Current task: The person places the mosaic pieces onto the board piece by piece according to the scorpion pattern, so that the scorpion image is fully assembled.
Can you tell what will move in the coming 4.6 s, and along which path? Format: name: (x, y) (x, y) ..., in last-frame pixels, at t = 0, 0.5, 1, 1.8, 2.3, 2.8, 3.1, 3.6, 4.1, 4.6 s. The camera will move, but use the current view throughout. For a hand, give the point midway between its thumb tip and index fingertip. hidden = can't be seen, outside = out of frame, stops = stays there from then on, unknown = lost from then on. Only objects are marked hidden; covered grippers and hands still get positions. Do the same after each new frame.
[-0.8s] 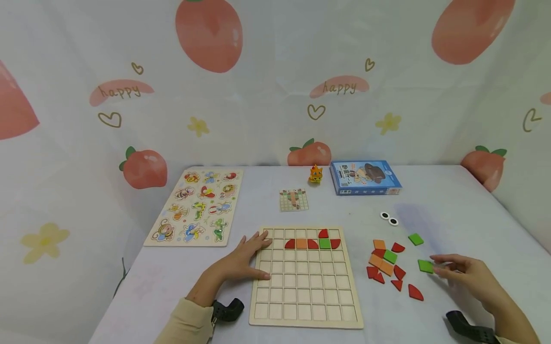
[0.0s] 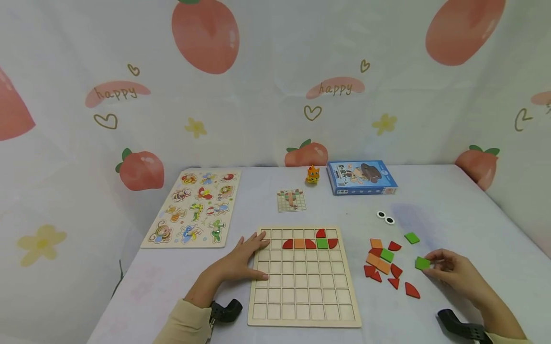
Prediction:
green square tile: (423, 264) (420, 257) (391, 238) (333, 227) (299, 232) (278, 240) stops
right hand: (424, 268) (421, 256) (390, 238) (331, 226) (297, 231) (275, 239) (273, 242) (274, 243) (295, 238) (338, 234)

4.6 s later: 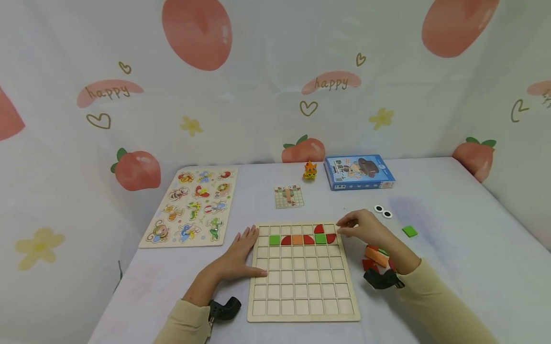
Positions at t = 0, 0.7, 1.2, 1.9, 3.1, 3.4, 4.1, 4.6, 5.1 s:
red quarter-circle tile: (410, 283) (410, 283) (410, 283) (409, 282) (407, 279) (395, 265) (353, 242) (318, 232) (295, 227)
right hand: (336, 231) (375, 249) (397, 267) (408, 285) (404, 281) (391, 268) (348, 243) (314, 234) (290, 227)

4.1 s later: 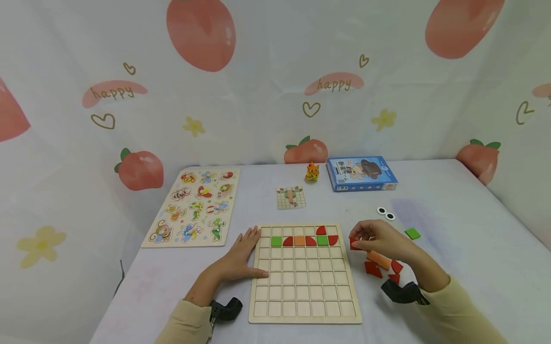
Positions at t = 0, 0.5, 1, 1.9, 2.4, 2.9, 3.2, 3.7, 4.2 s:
red quarter-circle tile: (355, 244) (320, 233) (297, 228) (276, 230) stops
right hand: (350, 244) (316, 235) (292, 228) (271, 229) (271, 231) (279, 229) (292, 226) (320, 229) (349, 235)

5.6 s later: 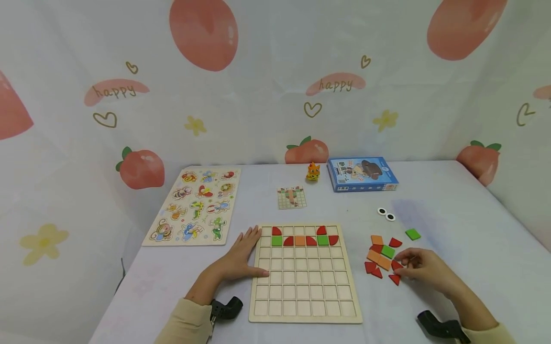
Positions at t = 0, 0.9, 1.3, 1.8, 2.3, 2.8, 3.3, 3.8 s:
red quarter-circle tile: (396, 267) (394, 266) (395, 265) (367, 248) (327, 238) (292, 238) (268, 239) (264, 240)
right hand: (393, 269) (393, 270) (394, 267) (365, 249) (323, 238) (290, 237) (265, 239) (260, 240)

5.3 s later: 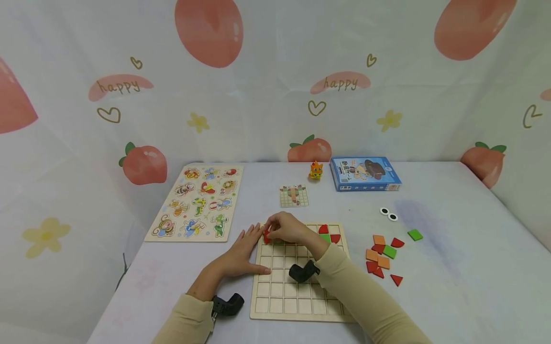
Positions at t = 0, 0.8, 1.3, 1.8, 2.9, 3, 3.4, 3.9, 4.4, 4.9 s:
round black-and-white eye piece: (393, 217) (393, 217) (393, 217) (393, 217) (393, 217) (393, 217) (393, 217) (392, 217) (387, 206) (385, 208)
right hand: (262, 235) (264, 238) (264, 241) (273, 231) (360, 207) (364, 206) (388, 209) (391, 219) (391, 215) (382, 210)

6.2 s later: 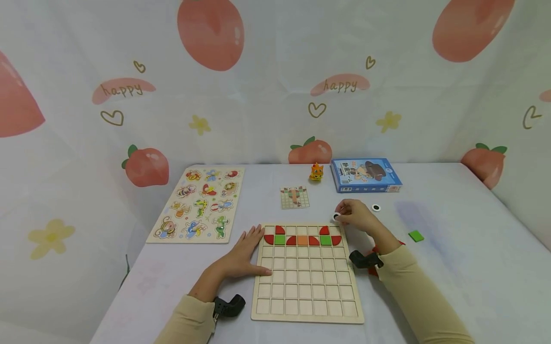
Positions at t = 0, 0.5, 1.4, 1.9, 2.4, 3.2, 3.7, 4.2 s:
round black-and-white eye piece: (337, 217) (316, 223) (312, 230) stops
right hand: (334, 217) (313, 223) (309, 230) (310, 226) (308, 230) (360, 199) (374, 205) (373, 209)

